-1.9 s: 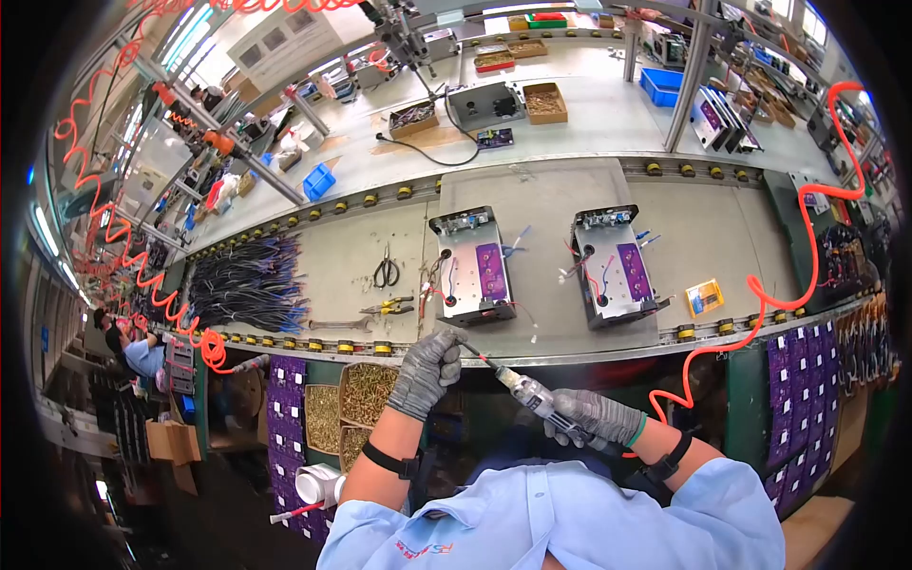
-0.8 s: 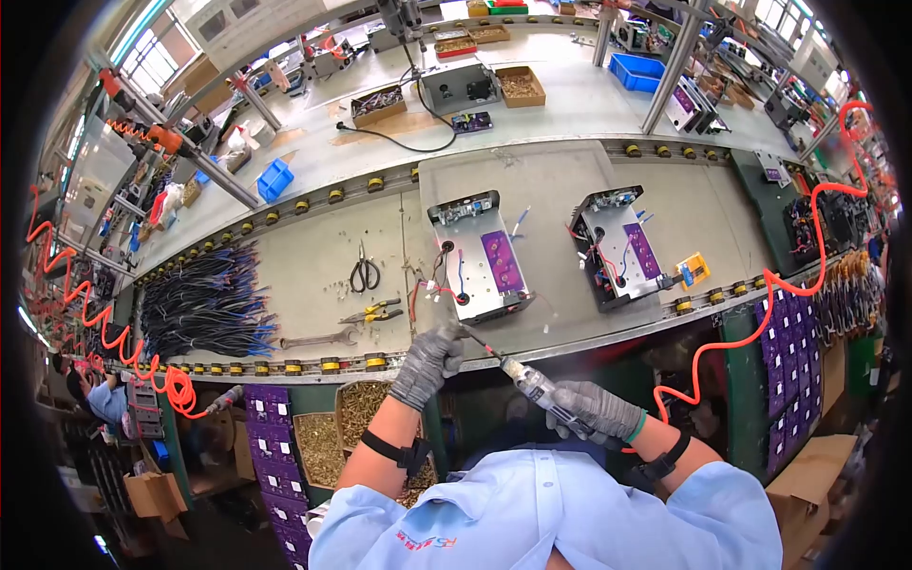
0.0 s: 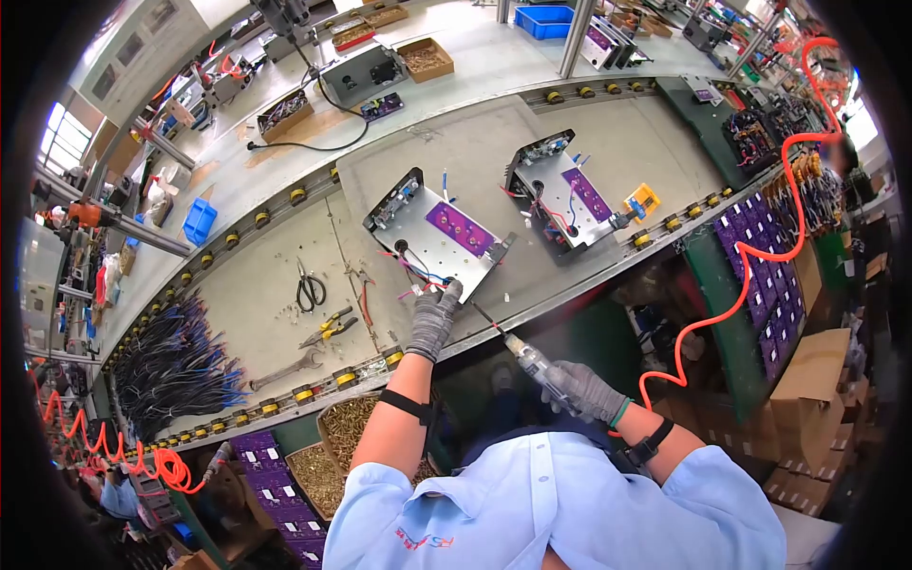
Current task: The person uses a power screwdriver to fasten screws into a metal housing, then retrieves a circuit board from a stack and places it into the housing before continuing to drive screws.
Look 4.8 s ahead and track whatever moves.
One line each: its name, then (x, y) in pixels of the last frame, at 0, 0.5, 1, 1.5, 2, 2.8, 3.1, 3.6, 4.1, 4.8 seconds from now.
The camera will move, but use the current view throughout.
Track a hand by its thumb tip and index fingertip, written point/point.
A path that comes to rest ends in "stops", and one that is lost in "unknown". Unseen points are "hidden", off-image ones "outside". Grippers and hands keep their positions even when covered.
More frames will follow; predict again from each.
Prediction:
pneumatic screwdriver: (549, 376) (548, 372) (552, 382) (568, 376) (586, 369) (613, 330) (628, 320) (620, 315) (601, 313) (604, 310)
left hand: (461, 287)/(454, 296) (458, 285)/(447, 299) (450, 288)/(446, 299) (457, 320)/(462, 317) (461, 314)/(465, 310) (483, 287)/(495, 293) (517, 273)/(517, 287) (521, 258)/(501, 260) (504, 263)/(485, 243) (497, 268)/(480, 246)
right hand: (551, 371)/(544, 381) (554, 361)/(544, 380) (553, 353)/(541, 385) unknown

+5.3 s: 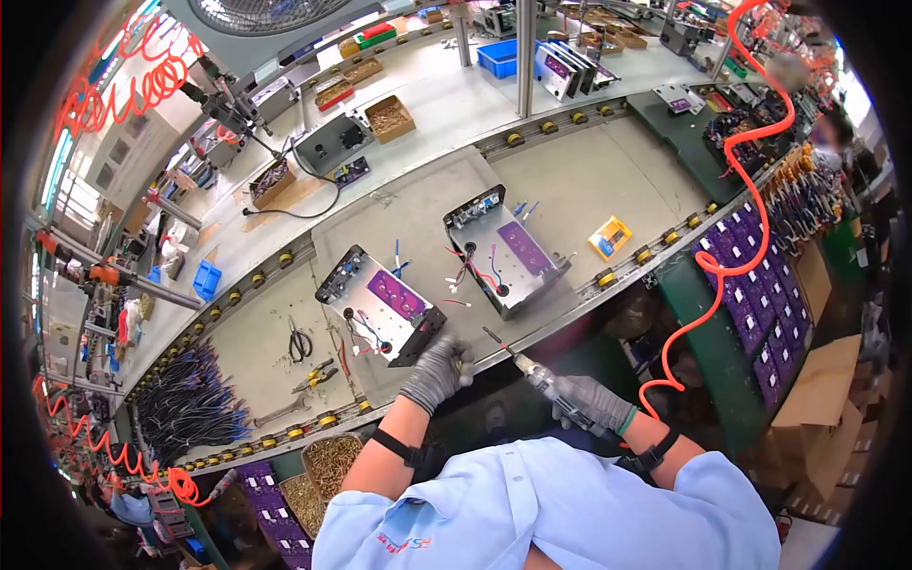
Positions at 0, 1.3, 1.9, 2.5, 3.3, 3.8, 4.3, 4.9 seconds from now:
pneumatic screwdriver: (556, 392) (577, 395) (568, 398) (567, 397) (567, 411) (567, 412) (572, 411) (569, 393)
left hand: (457, 334)/(469, 348) (495, 319)/(504, 329) (493, 305)/(497, 323) (491, 303)/(495, 320) (492, 328)/(502, 333) (497, 329)/(506, 334) (511, 330)/(510, 340) (501, 291)/(495, 308)
right hand: (558, 380)/(551, 400) (580, 389)/(568, 400) (575, 387)/(559, 406) (579, 386)/(562, 406) (579, 405)/(561, 420) (581, 408)/(563, 423) (587, 404)/(568, 422) (577, 379)/(561, 401)

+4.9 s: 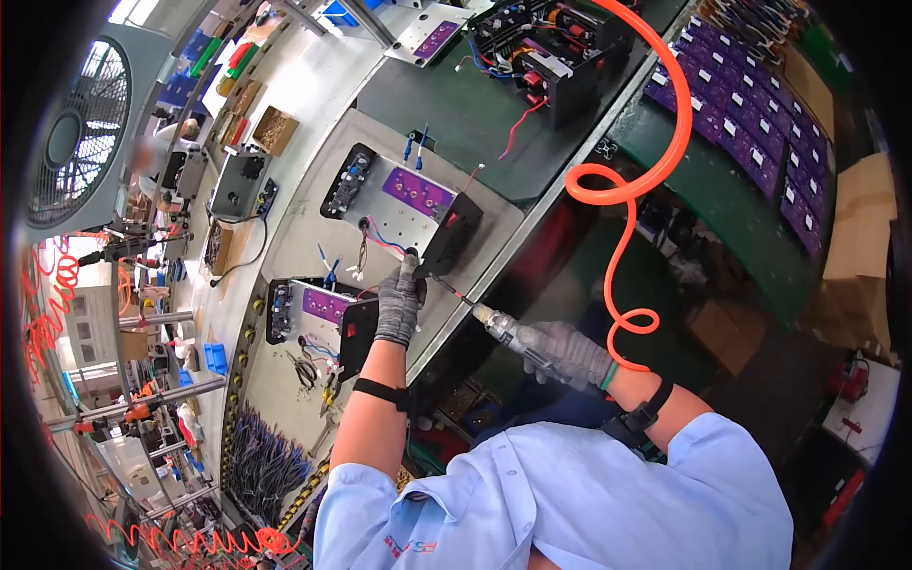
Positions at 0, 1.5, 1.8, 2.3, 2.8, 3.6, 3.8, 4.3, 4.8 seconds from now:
pneumatic screwdriver: (524, 345) (509, 364) (511, 360) (511, 364) (542, 341) (574, 255) (570, 255) (570, 258) (559, 312)
metal housing with purple label: (402, 208) (394, 208) (394, 208) (394, 208) (394, 208) (399, 191) (396, 191) (395, 194) (395, 210)
left hand: (411, 253)/(419, 271) (386, 305)/(400, 307) (381, 298)/(394, 293) (380, 301)/(394, 304) (404, 269)/(419, 288) (457, 220)/(438, 197) (457, 220)/(436, 198) (457, 221)/(436, 198) (535, 330)/(516, 303)
right hand: (522, 330)/(524, 353) (509, 350)/(516, 371) (513, 349)/(516, 369) (511, 352)/(518, 373) (553, 331)/(548, 352) (573, 232)/(577, 274) (569, 233)/(572, 275) (561, 228)/(563, 274) (558, 334)/(574, 318)

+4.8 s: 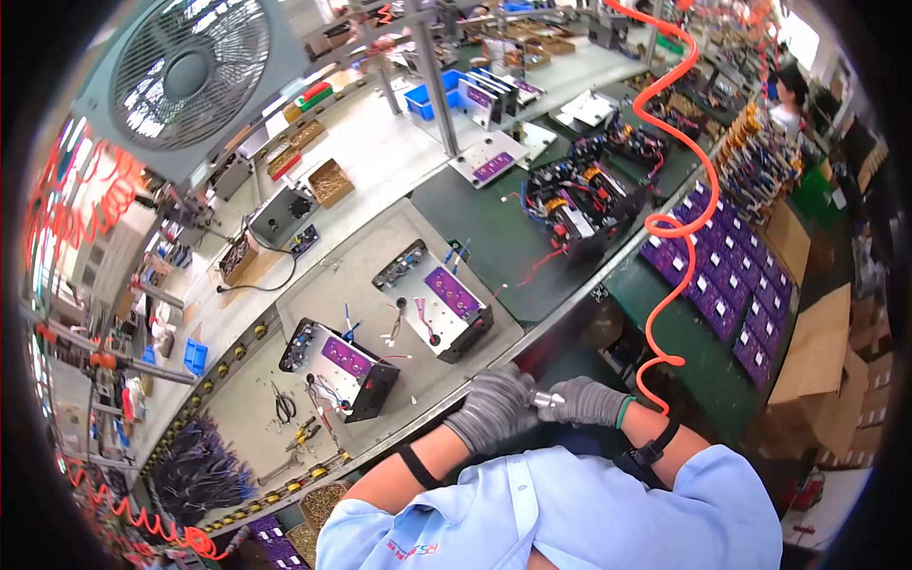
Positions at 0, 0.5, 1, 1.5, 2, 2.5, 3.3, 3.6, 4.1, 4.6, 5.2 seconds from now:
pneumatic screwdriver: (546, 402) (480, 397) (552, 327) (578, 319) (531, 328) (388, 380) (340, 413) (343, 413) (359, 398) (340, 381) (240, 337)
metal housing with purple label: (433, 301) (433, 301) (432, 297) (430, 305) (403, 315) (349, 360) stops
left hand: (528, 411)/(518, 390) (466, 434)/(455, 402) (441, 326)/(421, 337) (409, 361)/(411, 368) (407, 369)/(421, 387) (324, 564)/(341, 560) outside outside outside (283, 533)/(285, 521) (312, 419)/(317, 413)
right hand: (543, 417)/(554, 410) (484, 460)/(492, 434) (536, 346)/(529, 324) (571, 335)/(568, 317) (523, 350)/(514, 339) (391, 412)/(373, 395) (352, 442)/(337, 424) (354, 443)/(340, 424) (367, 431)/(352, 408) (350, 416)/(335, 398) (234, 353)/(231, 325)

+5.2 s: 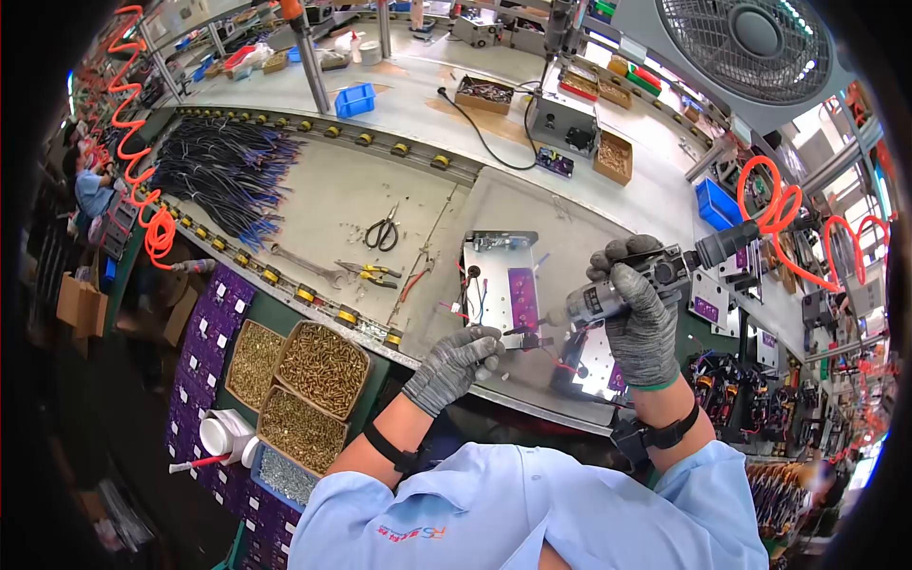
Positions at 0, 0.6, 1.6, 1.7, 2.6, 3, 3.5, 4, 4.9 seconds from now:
pneumatic screwdriver: (648, 279) (614, 278) (632, 291) (630, 289) (614, 265) (606, 247) (536, 250) (545, 266) (523, 242)
metal housing with purple label: (502, 289) (502, 289) (502, 289) (502, 289) (502, 289) (502, 289) (499, 291) (486, 280) (494, 289)
left hand: (492, 341)/(494, 337) (465, 335)/(476, 344) (491, 331)/(502, 348) (492, 328)/(504, 345) (485, 304)/(502, 329) (485, 306)/(463, 316) (465, 322)/(461, 332) (460, 342)/(458, 367) (488, 339)/(477, 357)
right hand: (623, 276)/(635, 243) (586, 279)/(597, 246) (602, 298)/(612, 264) (607, 292)/(616, 259) (573, 272)/(583, 234) (564, 252)/(574, 218) (496, 262)/(503, 236) (507, 276)/(511, 251) (489, 258)/(488, 236)

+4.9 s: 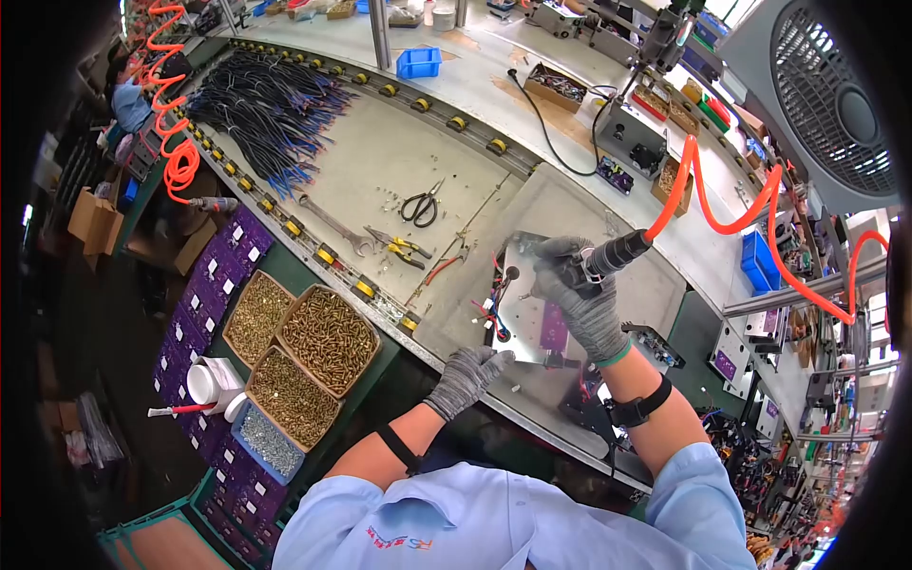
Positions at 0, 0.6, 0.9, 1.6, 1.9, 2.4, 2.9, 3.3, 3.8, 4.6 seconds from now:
pneumatic screwdriver: (584, 268) (587, 279) (593, 278) (646, 343) (625, 329) (632, 353) (635, 341) (634, 372) (610, 338) (563, 341)
left hand: (513, 356)/(496, 369) (499, 355)/(485, 368) (474, 349)/(482, 350) (477, 318)/(488, 324) (469, 308)/(483, 316) (499, 305)/(503, 321) (492, 299)/(493, 319) (501, 298)/(498, 321) (461, 334)/(466, 329) (479, 339)/(476, 361)
right hand: (542, 276)/(547, 251) (540, 289)/(549, 264) (548, 296)/(560, 264) (593, 339)/(612, 299) (563, 318)/(587, 279) (561, 339)/(594, 302) (572, 332)/(602, 297) (564, 349)/(598, 319) (559, 331)/(574, 306) (525, 342)/(536, 323)

